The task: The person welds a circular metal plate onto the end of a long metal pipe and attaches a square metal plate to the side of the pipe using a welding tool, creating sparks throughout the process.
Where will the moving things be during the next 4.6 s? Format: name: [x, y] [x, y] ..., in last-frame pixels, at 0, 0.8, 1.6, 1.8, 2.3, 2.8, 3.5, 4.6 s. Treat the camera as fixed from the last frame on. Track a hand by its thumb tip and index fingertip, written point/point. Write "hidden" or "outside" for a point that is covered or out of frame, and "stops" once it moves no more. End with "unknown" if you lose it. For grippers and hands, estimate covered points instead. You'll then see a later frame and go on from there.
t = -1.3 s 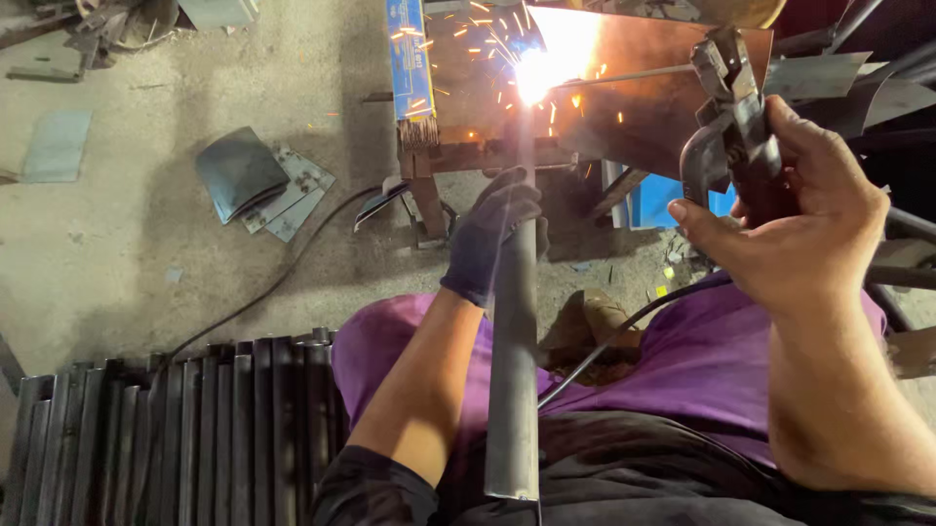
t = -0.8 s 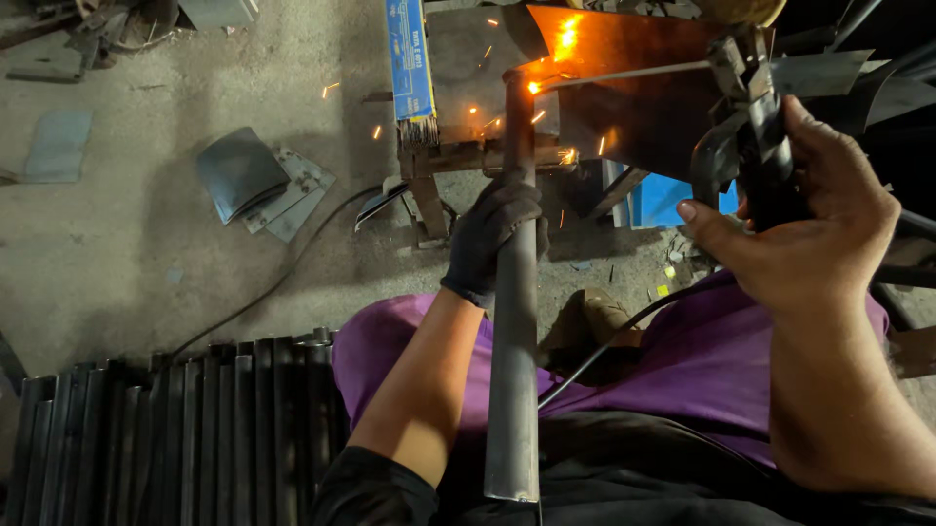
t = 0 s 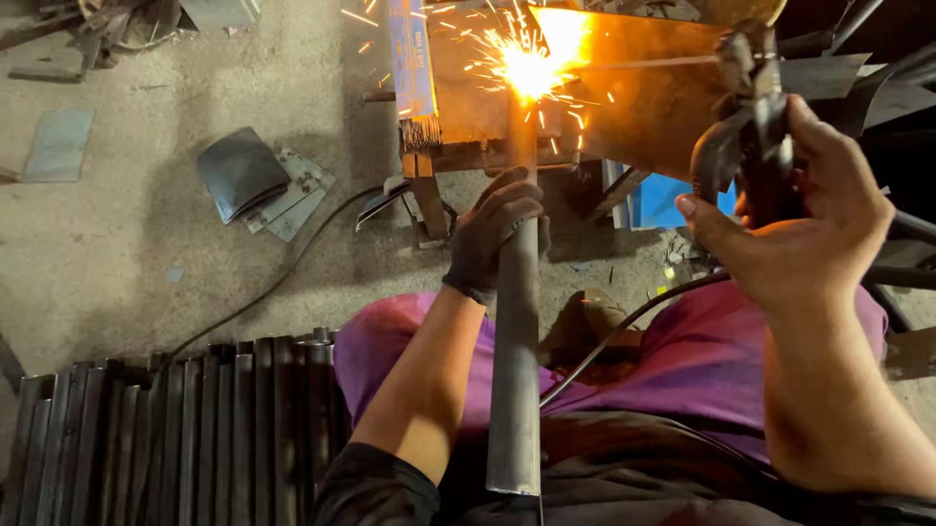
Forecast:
long gray metal pipe with attached plate: [518, 286] [521, 283] [539, 282] [541, 281] [555, 276] [556, 280] [555, 280] [544, 283]
welding electrode holder with rod: [758, 131] [750, 133] [643, 140] [638, 136] [655, 124] [670, 119] [682, 118] [683, 121]
left hand: [531, 213]/[533, 195] [543, 221]/[537, 209] [557, 222]/[554, 201] [552, 220]/[559, 190] [548, 203]/[566, 180] [553, 212]/[568, 191] [537, 190]/[555, 160] [524, 189]/[543, 164]
right hand: [682, 196]/[766, 114] [672, 203]/[773, 100] [611, 207]/[661, 113] [609, 206]/[657, 113] [614, 193]/[673, 104] [623, 187]/[689, 94] [637, 186]/[702, 95] [636, 187]/[698, 102]

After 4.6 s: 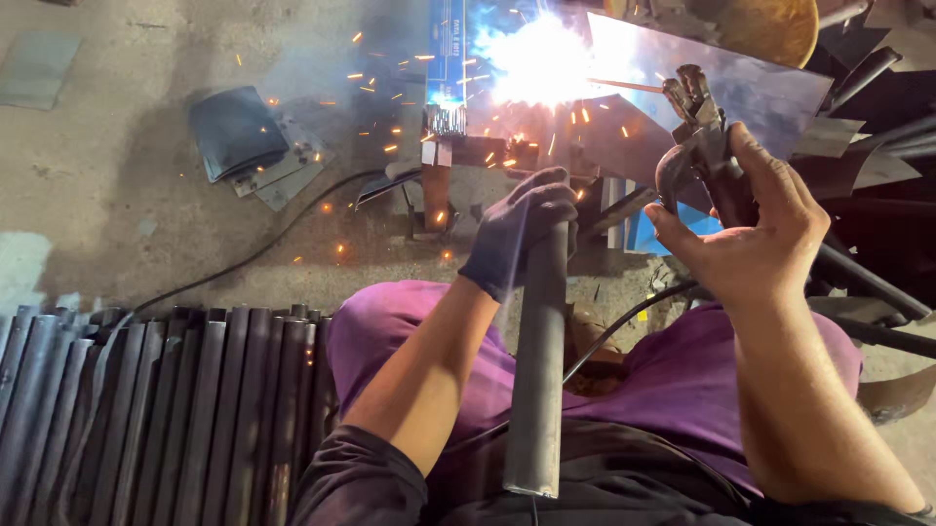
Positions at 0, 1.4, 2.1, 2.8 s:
long gray metal pipe with attached plate: [544, 289] [526, 289] [521, 289] [516, 289]
welding electrode holder with rod: [711, 150] [707, 163] [719, 204] [706, 215]
left hand: [539, 194]/[559, 174] [527, 203]/[542, 173] [528, 209]/[543, 191] [548, 229]/[547, 201]
right hand: [655, 207]/[729, 134] [649, 212]/[731, 149] [667, 239]/[738, 195] [655, 246]/[727, 205]

